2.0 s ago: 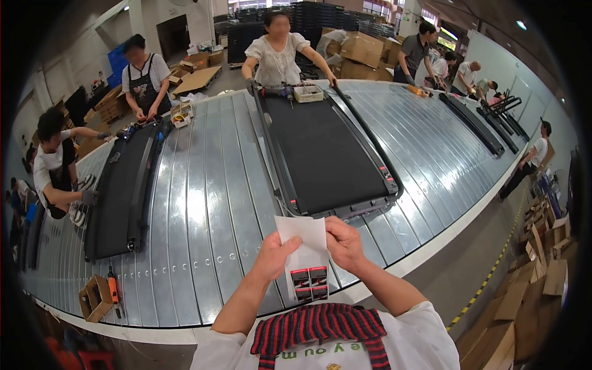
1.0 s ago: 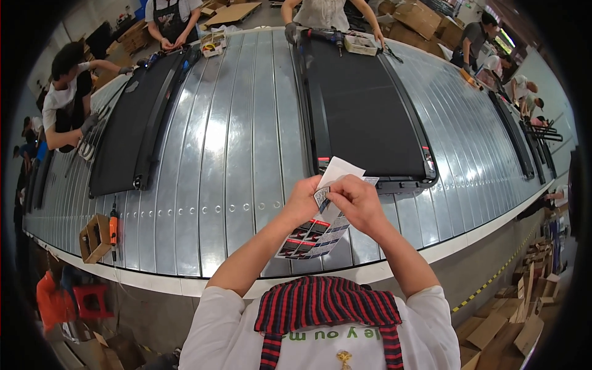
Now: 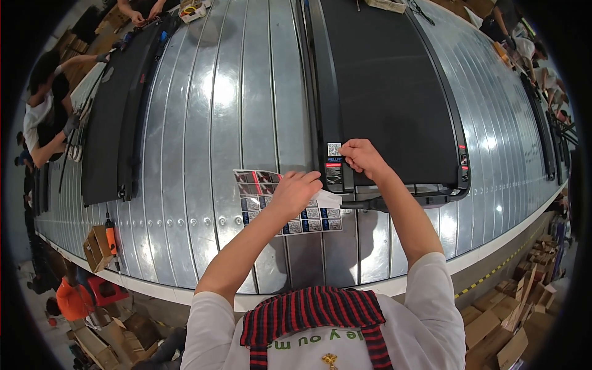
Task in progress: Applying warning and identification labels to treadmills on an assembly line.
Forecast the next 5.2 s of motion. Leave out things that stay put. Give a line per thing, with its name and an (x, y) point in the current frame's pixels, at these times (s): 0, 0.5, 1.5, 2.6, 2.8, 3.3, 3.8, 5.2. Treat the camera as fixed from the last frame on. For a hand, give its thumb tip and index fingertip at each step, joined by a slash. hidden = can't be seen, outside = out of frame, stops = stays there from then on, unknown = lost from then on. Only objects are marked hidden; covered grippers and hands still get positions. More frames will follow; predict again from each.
white label backing sheets: (289, 203) (287, 202) (289, 192) (289, 198) (285, 219) (233, 207) (211, 255) (171, 265)
left hand: (311, 192)/(315, 189) (309, 188)/(313, 185) (315, 180)/(318, 178) (319, 177)/(320, 176) (301, 192)/(302, 187) (190, 201)/(196, 191) (171, 240)/(186, 223) (174, 277)/(187, 264)
right hand: (341, 150)/(343, 155) (340, 148)/(341, 152) (340, 146)/(341, 150) (343, 144)/(348, 141) (331, 166)/(331, 154) (295, 189)/(285, 182) (256, 249)/(257, 236) (187, 289)/(194, 284)

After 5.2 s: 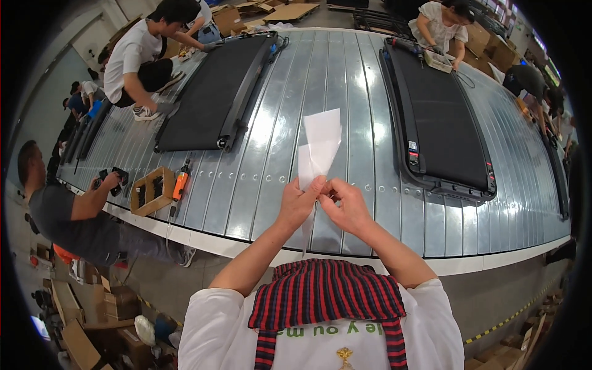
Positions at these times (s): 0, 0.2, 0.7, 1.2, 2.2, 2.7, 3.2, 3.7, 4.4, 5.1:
white label backing sheets: (316, 171) (325, 171) (308, 183) (284, 183) (256, 152) (271, 182) (326, 188) (327, 207) (333, 236) (322, 273)
red and black warning label: hidden hidden hidden hidden (293, 168) (248, 192) (336, 202) (355, 148) (315, 204) (308, 246)
left hand: (321, 177)/(323, 179) (332, 182)/(332, 186) (323, 187)/(322, 195) (294, 185)/(298, 195) (252, 158)/(258, 161) (269, 182)/(271, 177) (314, 197)/(309, 197) (311, 222)/(308, 212) (312, 242)/(317, 232) (303, 292)/(301, 285)
right hand: (320, 197)/(327, 195) (331, 198)/(336, 196) (328, 202)/(327, 201) (301, 198)/(305, 203) (311, 161)/(306, 165) (267, 204)/(262, 193) (343, 221)/(342, 213) (368, 190)/(364, 159) (347, 232)/(328, 205) (338, 257)/(319, 249)

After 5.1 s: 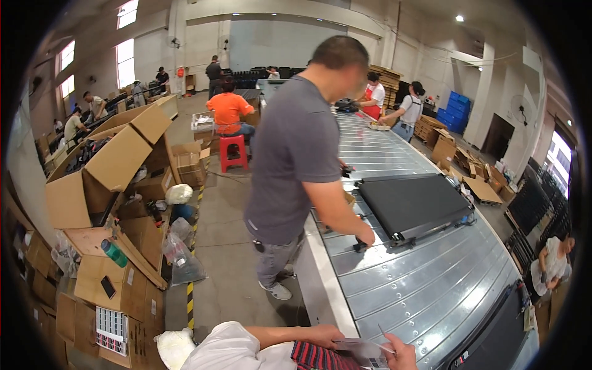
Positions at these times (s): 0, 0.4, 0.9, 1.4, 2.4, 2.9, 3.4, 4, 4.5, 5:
white label backing sheets: (363, 351) (307, 328) (276, 334) (259, 344) (368, 368) outside outside outside outside outside
red and black warning label: (382, 330) (344, 326) (290, 314) (277, 327) (394, 356) (420, 360) (407, 359) (397, 365) (389, 368) outside
left hand: (337, 348)/(339, 344) (237, 347)/(236, 347) outside outside (280, 348)/(277, 347) (382, 364)/(390, 343) outside/(381, 367) outside outside outside
right hand: (384, 353)/(385, 338) (342, 344)/(334, 326) (307, 340)/(293, 319) (294, 356)/(278, 332) outside/(397, 365) outside/(423, 367) outside/(411, 365) outside/(400, 369) outside outside

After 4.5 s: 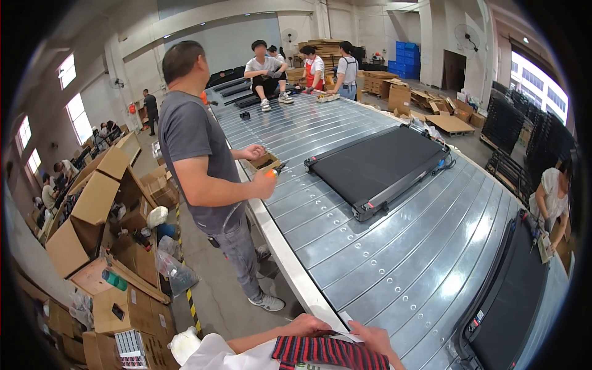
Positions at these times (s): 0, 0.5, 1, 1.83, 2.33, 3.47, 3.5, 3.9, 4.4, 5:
white label backing sheets: (335, 336) (284, 349) (245, 368) outside outside outside outside outside outside outside
red and black warning label: (346, 318) (284, 334) (242, 356) outside outside outside outside outside outside outside
left hand: (326, 334)/(330, 332) (273, 355)/(279, 348) outside/(244, 364) outside outside outside outside outside outside outside
right hand: (352, 343)/(350, 324) (298, 357)/(290, 340) outside/(245, 361) outside outside outside outside outside outside outside

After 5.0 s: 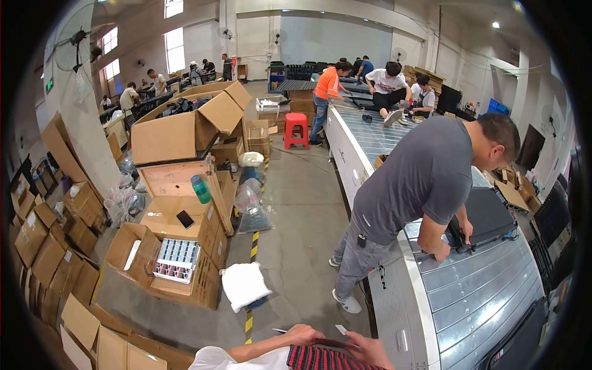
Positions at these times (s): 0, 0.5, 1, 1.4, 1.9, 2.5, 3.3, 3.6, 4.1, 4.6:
white label backing sheets: (328, 341) (331, 334) (341, 336) (342, 334) (332, 328) (329, 337) (330, 347) (331, 348) (338, 357) (341, 366)
red and black warning label: (341, 329) (358, 319) (360, 314) (357, 312) hidden hidden hidden hidden hidden hidden
left hand: (319, 343)/(324, 341) (325, 333)/(332, 329) (325, 336)/(333, 331) (325, 336)/(331, 331) (319, 329)/(323, 324) (320, 338)/(319, 337) (317, 346)/(321, 344) (315, 348)/(323, 346) (323, 356)/(329, 354) (329, 367)/(329, 365)
right hand: (347, 349)/(348, 334) (371, 340)/(362, 326) (372, 331)/(366, 319) (370, 331)/(364, 316) (364, 337)/(356, 321) (365, 343)/(353, 327) (356, 355)/(353, 339) (352, 360)/(353, 344) (361, 366)/(361, 351) outside/(362, 358)

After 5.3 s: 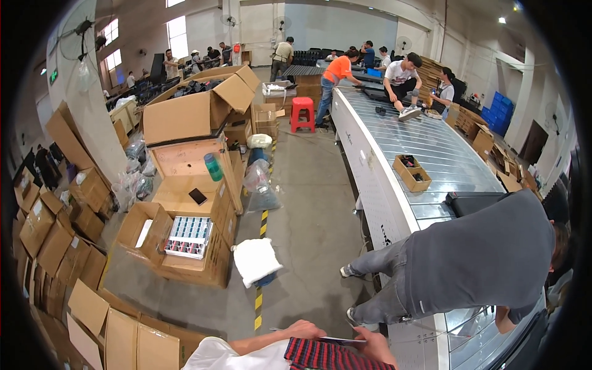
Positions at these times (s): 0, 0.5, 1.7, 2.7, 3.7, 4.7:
white label backing sheets: (328, 339) (322, 344) (348, 359) (339, 359) (332, 358) (331, 358)
red and black warning label: hidden hidden (371, 345) (364, 350) (357, 347) (353, 347)
left hand: (320, 342)/(319, 340) (314, 348)/(314, 345) (338, 362)/(337, 359) (332, 362)/(331, 358) (326, 363)/(323, 360) (324, 361)/(322, 358)
right hand: (355, 345)/(356, 330) (350, 352)/(354, 337) (374, 365)/(376, 351) (369, 363)/(368, 350) (364, 357)/(360, 347) (368, 355)/(360, 348)

